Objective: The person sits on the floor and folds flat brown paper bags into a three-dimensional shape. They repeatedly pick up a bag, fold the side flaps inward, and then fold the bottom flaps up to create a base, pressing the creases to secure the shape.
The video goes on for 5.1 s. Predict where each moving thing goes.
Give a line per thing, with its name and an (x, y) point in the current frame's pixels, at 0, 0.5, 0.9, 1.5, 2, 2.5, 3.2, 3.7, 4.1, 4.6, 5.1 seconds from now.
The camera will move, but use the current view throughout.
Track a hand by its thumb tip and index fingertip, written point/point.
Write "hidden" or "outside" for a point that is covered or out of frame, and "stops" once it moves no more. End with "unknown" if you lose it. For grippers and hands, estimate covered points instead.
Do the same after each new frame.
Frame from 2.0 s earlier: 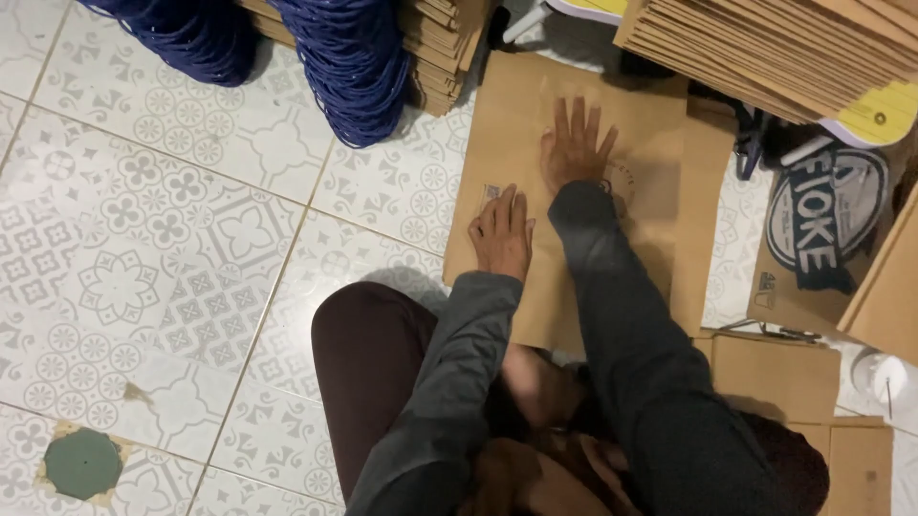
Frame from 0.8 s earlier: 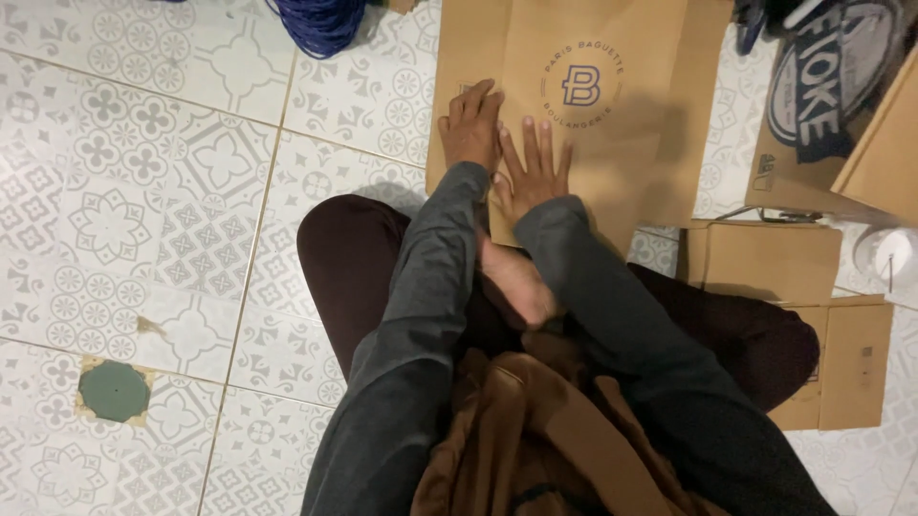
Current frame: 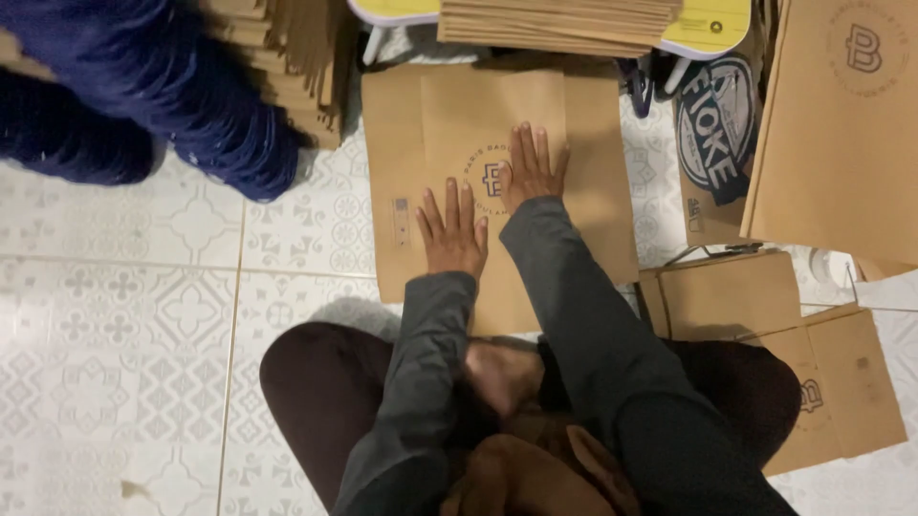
brown Paris Baguette paper bag: (505, 198) (498, 179) (497, 183) (502, 168) (536, 244) (562, 250) (556, 238) (574, 266) (583, 370) (576, 304) (616, 220)
left hand: (485, 218)/(467, 186) (484, 200)/(468, 168) (480, 210)/(462, 178) (486, 241)/(465, 203) (476, 258)/(437, 205) (554, 359)/(536, 217) (547, 243)/(549, 139) (555, 276)/(586, 156) outside/(584, 353) (551, 414)/(530, 388) (595, 263)/(561, 242)
right hand: (502, 164)/(514, 131) (503, 111)/(518, 77) (503, 257)/(503, 220) (546, 293)/(521, 267) (573, 334)/(548, 275) (620, 355)/(565, 265) (579, 220)/(590, 113) (622, 227)/(604, 101) (673, 420)/(605, 272) (595, 389)/(595, 353) (731, 223)/(642, 151)

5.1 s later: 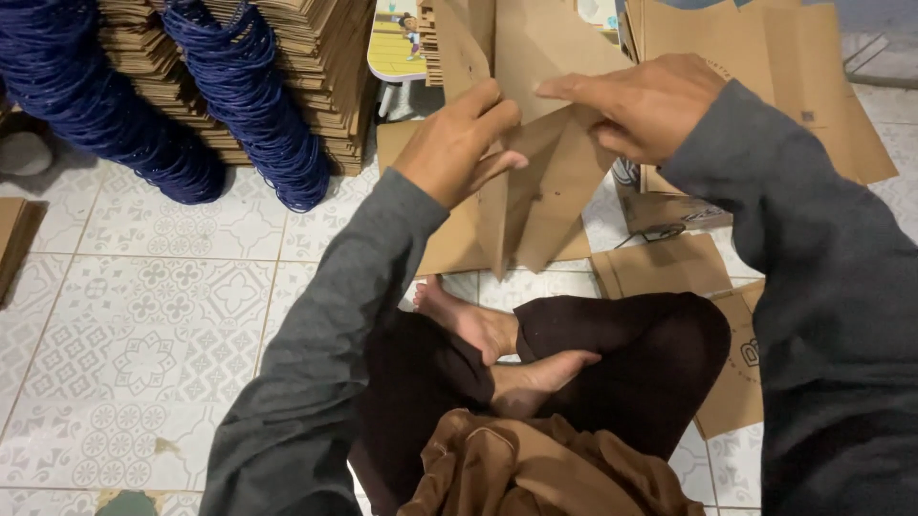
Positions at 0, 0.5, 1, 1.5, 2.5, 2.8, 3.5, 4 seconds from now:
brown Paris Baguette paper bag: (534, 129) (539, 136) (533, 122) (528, 125) (546, 126) (537, 119) (546, 134) (582, 168)
left hand: (526, 159)/(500, 136) (500, 163)/(495, 159) (519, 205)/(509, 155) (504, 198)/(502, 179) (538, 205)/(535, 203) (537, 216)/(539, 189) (477, 151)/(440, 112) (506, 166)/(515, 158)
right hand: (603, 128)/(542, 90) (587, 203)/(589, 198) (593, 164)/(551, 132) (555, 208)/(539, 166) (564, 208)/(551, 187) (571, 172)/(567, 160) (578, 208)/(579, 201) (537, 137)/(529, 115)

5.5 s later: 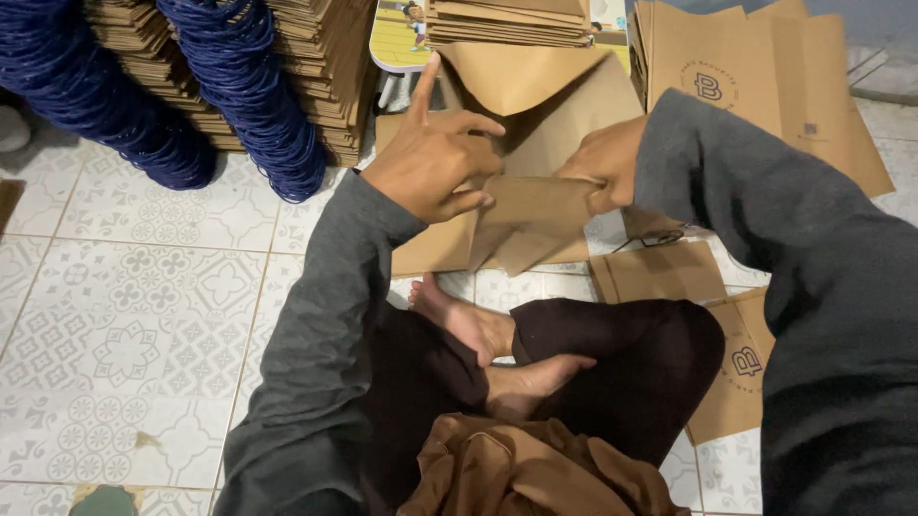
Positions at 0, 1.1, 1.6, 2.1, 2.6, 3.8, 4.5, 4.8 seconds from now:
brown Paris Baguette paper bag: (538, 151) (547, 146) (543, 141) (567, 136) (579, 120) (596, 203) (502, 189) (490, 206)
left hand: (489, 197)/(484, 183) (509, 206)/(515, 189) (502, 208)/(503, 196) (540, 212)/(528, 208) (569, 212)/(573, 198) (526, 155)/(533, 144) (455, 252)/(451, 217) (447, 261)/(446, 230)
right hand: (592, 205)/(552, 197) (562, 213)/(545, 179) (565, 199)/(554, 184) (598, 196)/(588, 172) (598, 188)/(613, 174) (566, 113)/(571, 117) (566, 257)/(573, 197) (545, 256)/(541, 216)

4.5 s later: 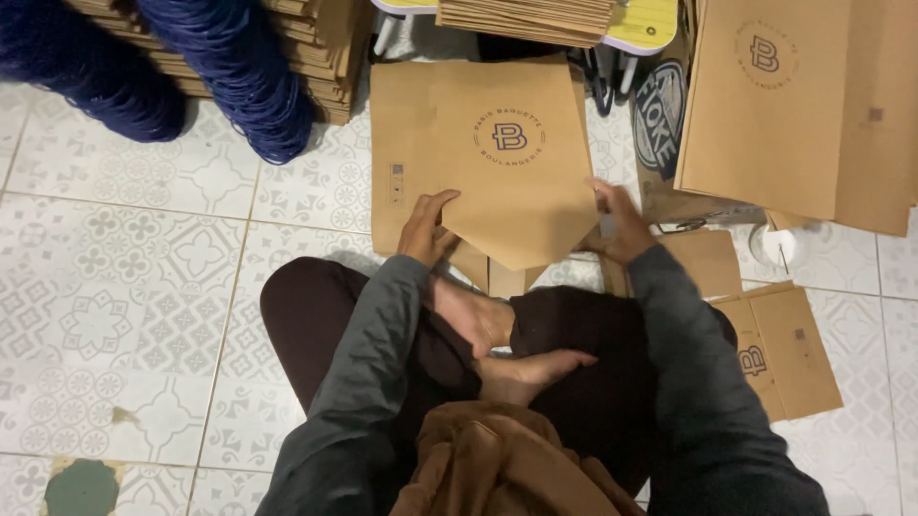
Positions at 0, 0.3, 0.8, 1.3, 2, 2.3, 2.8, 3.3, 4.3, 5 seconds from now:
brown Paris Baguette paper bag: (514, 165) (499, 181) (499, 191) (500, 198) (507, 199) (506, 192) (499, 186) (497, 182) (510, 179) (498, 188)
brown cardboard base insert: (696, 264) (696, 264) (696, 264) (696, 264) (696, 264) (696, 264) (696, 264) (696, 264) (696, 264) (669, 275)
left hand: (459, 231)/(456, 193) (449, 239)/(450, 206) (447, 238)/(449, 226) (457, 245)/(463, 236) (449, 206)/(446, 221) (455, 204)/(439, 184) (478, 211)/(457, 182) (473, 214)/(463, 181) (471, 224)/(464, 180) (466, 253)/(450, 204)
right hand: (577, 243)/(592, 178) (554, 239)/(554, 195) (557, 235)/(551, 222) (551, 247)/(542, 232) (562, 208)/(572, 224) (552, 209)/(564, 182) (506, 221)/(514, 186) (517, 217)/(521, 186) (565, 214)/(577, 173) (653, 282)/(660, 247)

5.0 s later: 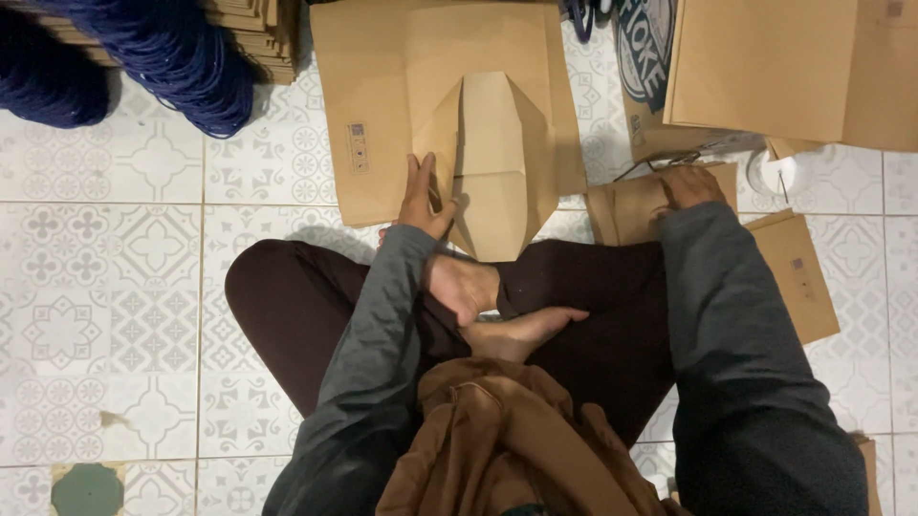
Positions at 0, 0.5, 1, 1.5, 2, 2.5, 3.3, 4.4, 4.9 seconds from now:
brown cardboard base insert: (667, 204) (609, 201) (479, 164) (466, 161) (464, 161) (468, 166) (460, 199) stops
left hand: (454, 202)/(430, 150) (450, 201)/(425, 151) (453, 194)/(423, 148) (451, 187)/(424, 148) (448, 189)/(423, 148) (460, 191)/(435, 161) (468, 204)/(459, 171) (524, 223)/(507, 174) (527, 221)/(531, 175)
right hand: (651, 212)/(657, 174) (626, 161)/(621, 164) (464, 135)/(473, 136) (461, 137)/(469, 138) (466, 136)/(468, 139) (476, 141)/(475, 144) (545, 197)/(562, 173) (558, 193)/(561, 159) (558, 189)/(555, 161)

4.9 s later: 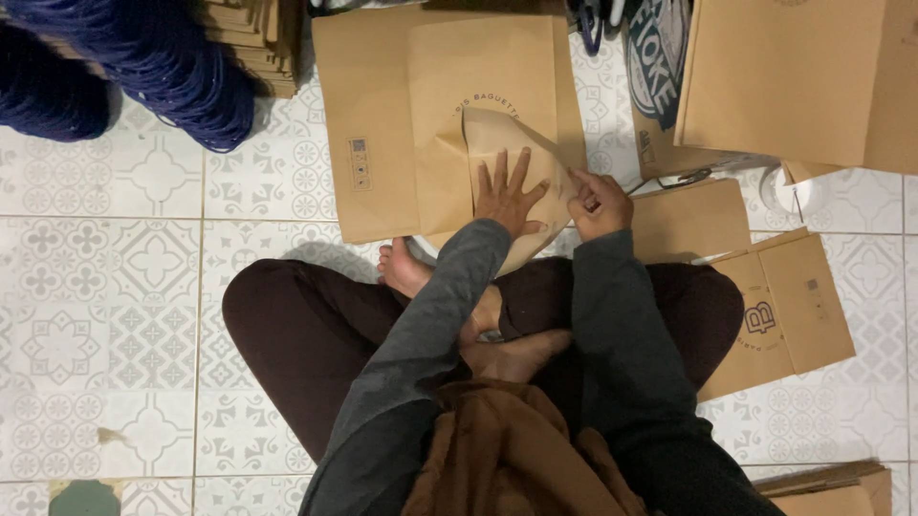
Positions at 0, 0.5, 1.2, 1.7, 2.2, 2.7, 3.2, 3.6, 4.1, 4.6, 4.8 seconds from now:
brown Paris Baguette paper bag: (491, 140) (492, 133) (485, 154) (483, 167) (483, 156) (478, 158) (486, 151) (488, 141) stops
left hand: (543, 227)/(548, 181) (547, 222)/(551, 174) (436, 176)/(422, 152) (426, 178)/(430, 160) (426, 205)/(439, 182) (423, 209)/(441, 178) (461, 234)/(475, 206) (467, 263)/(483, 204) (466, 257)/(478, 196) (471, 244)/(478, 196) (462, 238)/(479, 200)
right hand: (577, 196)/(574, 168) (575, 191)/(573, 162) (542, 170)/(543, 148) (533, 168)/(537, 153) (549, 171)/(534, 161) (505, 169)/(508, 154) (513, 237)/(499, 203) (535, 231)/(512, 203) (510, 228)/(509, 211) (491, 222)/(479, 181) (491, 219)/(482, 180)

